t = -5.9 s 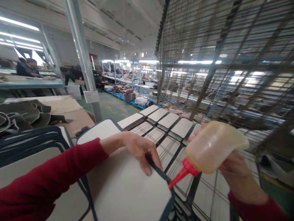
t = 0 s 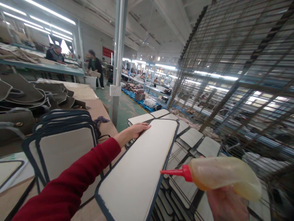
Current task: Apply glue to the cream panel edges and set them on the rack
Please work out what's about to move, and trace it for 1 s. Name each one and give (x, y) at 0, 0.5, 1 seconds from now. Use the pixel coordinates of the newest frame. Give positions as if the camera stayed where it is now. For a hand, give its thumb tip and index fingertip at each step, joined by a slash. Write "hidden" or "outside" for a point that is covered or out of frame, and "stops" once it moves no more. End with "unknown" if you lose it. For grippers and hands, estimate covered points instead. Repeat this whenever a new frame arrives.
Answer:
cream panel with dark blue border: (140, 166) (143, 162) (144, 156)
right hand: (219, 178)/(219, 164) (224, 180)/(222, 165) (210, 185)/(216, 178)

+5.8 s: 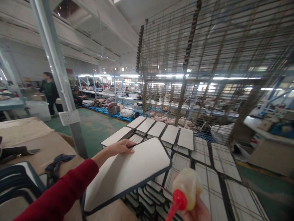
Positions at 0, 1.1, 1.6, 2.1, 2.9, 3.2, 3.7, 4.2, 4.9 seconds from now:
cream panel with dark blue border: (129, 170) (135, 185) (133, 184) (130, 183) (129, 179) (130, 180) (131, 185) stops
glue squeeze bottle with red nozzle: (186, 187) (227, 164) (228, 170) (227, 172) (231, 175) (232, 177) (228, 175) (218, 172) (205, 168)
left hand: (136, 154)/(139, 152) (140, 165)/(149, 164) (138, 165)/(147, 163) (135, 163)/(143, 162) (132, 161)/(142, 158) (133, 162)/(143, 158) (133, 164)/(142, 160) (132, 165)/(140, 159) (132, 165)/(138, 159)
right hand: (193, 185)/(183, 180) (236, 167)/(230, 150) (239, 173)/(231, 156) (237, 176)/(227, 154) (240, 178)/(236, 161) (237, 178)/(241, 167) (229, 176)/(238, 172) (218, 173)/(229, 170) (205, 171)/(213, 165)

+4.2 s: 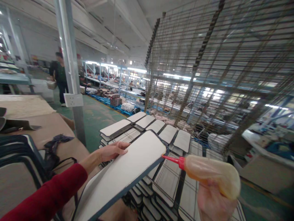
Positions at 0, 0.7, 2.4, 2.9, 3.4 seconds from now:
cream panel with dark blue border: (125, 173) (125, 172) (130, 165) (133, 160) (133, 154)
glue squeeze bottle with red nozzle: (209, 173) (197, 167) (187, 174) (185, 176) hidden
left hand: (128, 153)/(136, 150) (127, 154)/(134, 150) (132, 146)/(133, 145) (134, 142)/(134, 142) (132, 140)/(130, 137)
right hand: (209, 173)/(220, 172) (196, 170)/(205, 166) (188, 177)/(191, 168) (181, 184)/(188, 177) unknown

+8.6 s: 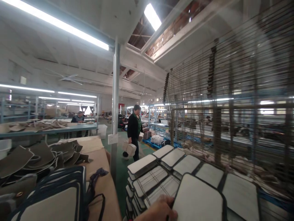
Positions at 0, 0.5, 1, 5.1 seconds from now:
cream panel with dark blue border: (198, 206) outside outside outside
left hand: (177, 219)/(181, 211) (199, 219)/(205, 216) outside outside

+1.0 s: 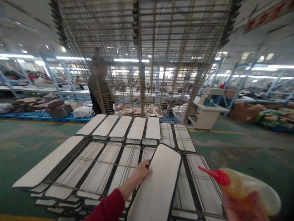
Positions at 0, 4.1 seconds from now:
cream panel with dark blue border: (157, 187) (172, 130)
left hand: (151, 173)/(155, 163) (166, 140)/(164, 137)

